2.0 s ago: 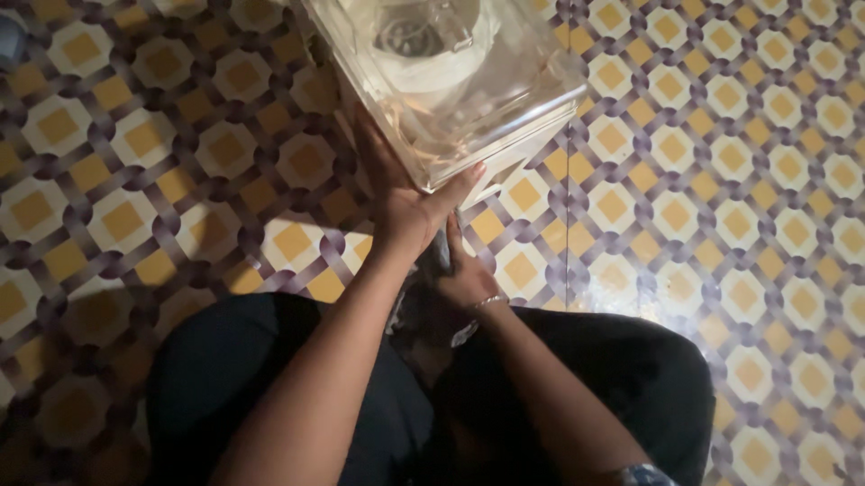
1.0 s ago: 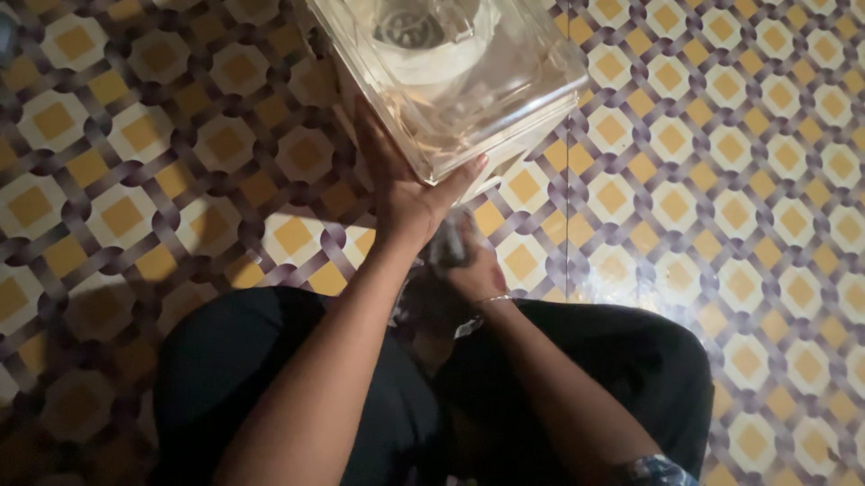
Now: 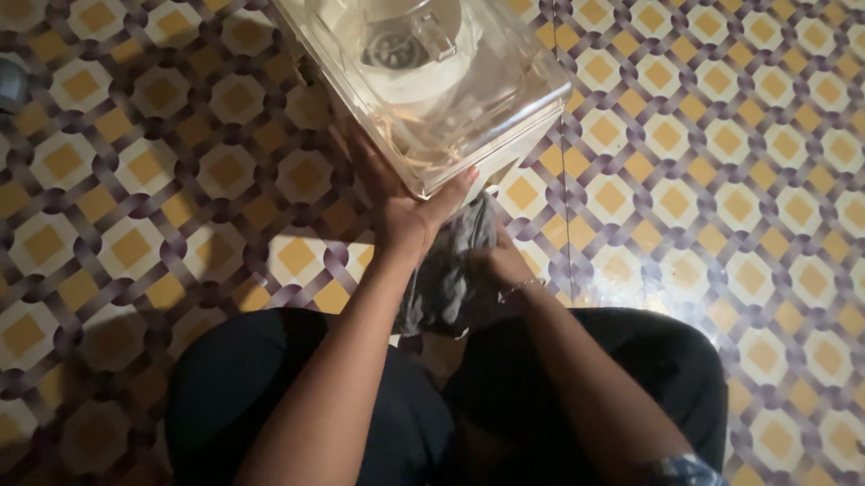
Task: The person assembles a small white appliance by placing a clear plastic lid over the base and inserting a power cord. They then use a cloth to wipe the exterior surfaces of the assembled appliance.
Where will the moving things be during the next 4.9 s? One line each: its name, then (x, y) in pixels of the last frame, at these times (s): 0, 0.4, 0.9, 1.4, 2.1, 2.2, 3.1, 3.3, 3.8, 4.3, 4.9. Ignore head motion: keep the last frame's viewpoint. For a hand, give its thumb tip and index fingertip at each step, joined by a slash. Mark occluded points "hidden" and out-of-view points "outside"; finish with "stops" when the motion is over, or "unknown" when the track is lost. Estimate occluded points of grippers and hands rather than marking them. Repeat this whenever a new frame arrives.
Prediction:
dark grey cloth: (450, 270) (453, 266) (459, 259) (455, 267) (464, 257) (478, 247) (450, 265) (455, 265) (433, 284) (432, 286) (445, 270)
left hand: (464, 179)/(352, 126) (473, 179)/(385, 123) (474, 174)/(372, 125) (474, 174)/(368, 118) (476, 180)/(372, 126) (476, 178)/(359, 119) (477, 179)/(380, 119) (482, 177)/(383, 120) (478, 180)/(390, 119) (467, 182)/(380, 128) (472, 179)/(385, 120)
right hand: (468, 257)/(468, 205) (465, 240)/(476, 192) (476, 209)/(480, 188) (479, 220)/(480, 197) (509, 200)/(530, 199) (532, 193)/(548, 194) (499, 207)/(505, 194) (500, 201)/(513, 184) (458, 242)/(454, 240) (451, 250)/(451, 243) (491, 217)/(491, 202)

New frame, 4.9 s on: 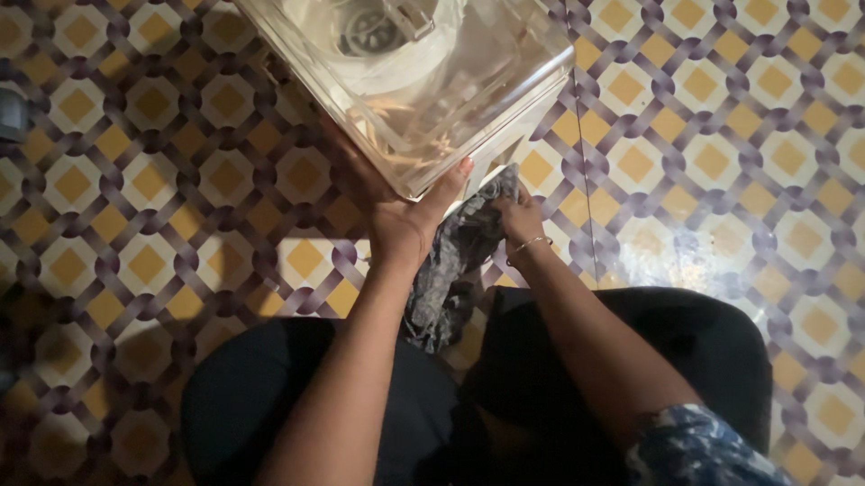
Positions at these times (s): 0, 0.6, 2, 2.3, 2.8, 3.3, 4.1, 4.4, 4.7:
dark grey cloth: (451, 263) (427, 293) (428, 281) (420, 275) (421, 276) (425, 270) (455, 236) (460, 233) (429, 269)
left hand: (455, 175)/(358, 121) (454, 174)/(439, 151) (394, 159)/(333, 127) (404, 154)/(394, 132) (402, 152)/(416, 147) (403, 148)/(414, 136) (404, 149)/(413, 139) (399, 147)/(412, 139) (400, 147)/(380, 119)
right hand: (493, 203)/(492, 187) (421, 264)/(422, 252) (421, 231)/(440, 218) (423, 226)/(446, 208) (426, 227)/(441, 214) (432, 218)/(453, 205) (507, 132)/(517, 136) (487, 151)/(507, 139) (421, 217)/(443, 201)

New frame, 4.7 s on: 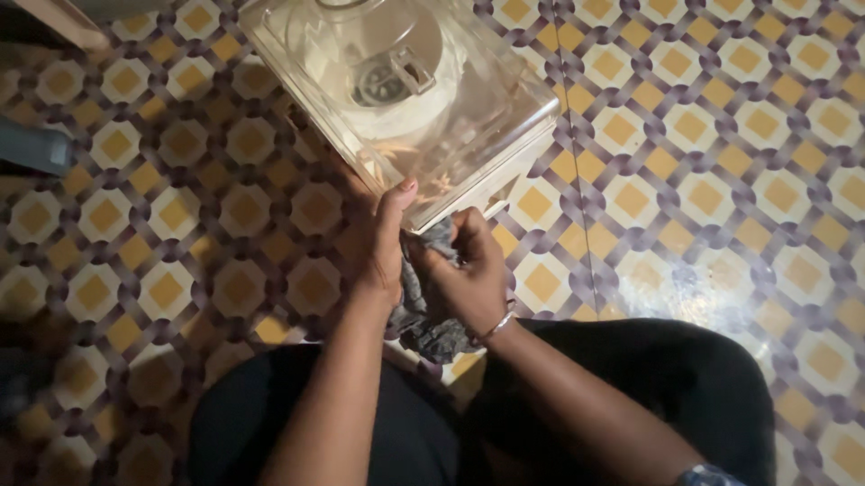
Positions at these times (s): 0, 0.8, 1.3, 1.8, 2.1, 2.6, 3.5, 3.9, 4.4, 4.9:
dark grey cloth: (430, 297) (470, 257) (461, 264) (465, 259) (462, 268) (464, 266) (455, 275) (462, 279) (463, 271) (468, 264)
left hand: (405, 183)/(389, 157) (400, 185)/(375, 158) (421, 199)/(343, 163) (456, 207)/(343, 163) (452, 204)/(353, 159) (459, 208)/(346, 163) (457, 209)/(349, 154) (457, 209)/(351, 157) (462, 209)/(361, 160) (458, 206)/(409, 172)
right hand: (423, 248)/(445, 233) (534, 165)/(542, 143) (475, 225)/(475, 195) (525, 200)/(523, 190) (524, 189)/(520, 184) (497, 218)/(546, 174) (466, 240)/(523, 185) (489, 227)/(515, 190) (488, 226)/(524, 189) (506, 225)/(515, 179)

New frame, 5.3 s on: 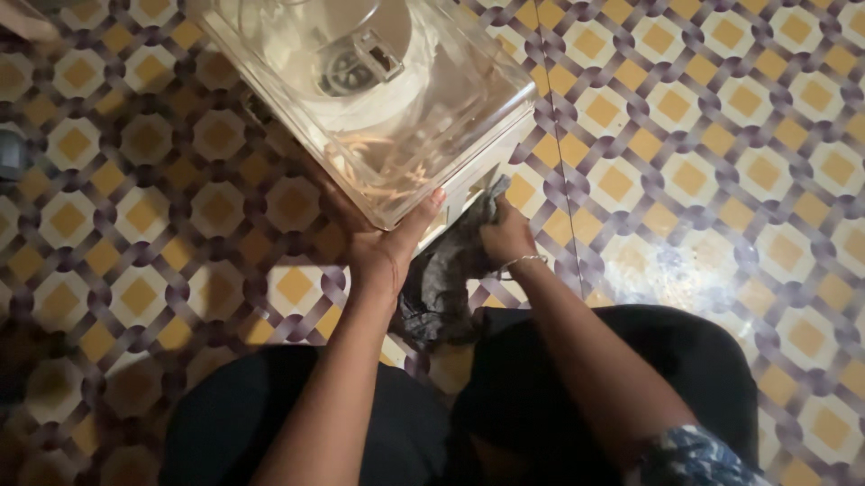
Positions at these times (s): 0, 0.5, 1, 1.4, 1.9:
dark grey cloth: (446, 270) (456, 242) (448, 274) (427, 295) (444, 271)
left hand: (436, 201)/(340, 164) (436, 204)/(373, 168) (439, 199)/(328, 157) (436, 200)/(322, 157) (441, 199)/(352, 151)
right hand: (492, 225)/(493, 195) (493, 203)/(530, 139) (486, 233)/(510, 188) (442, 268)/(442, 236) (488, 227)/(490, 192)

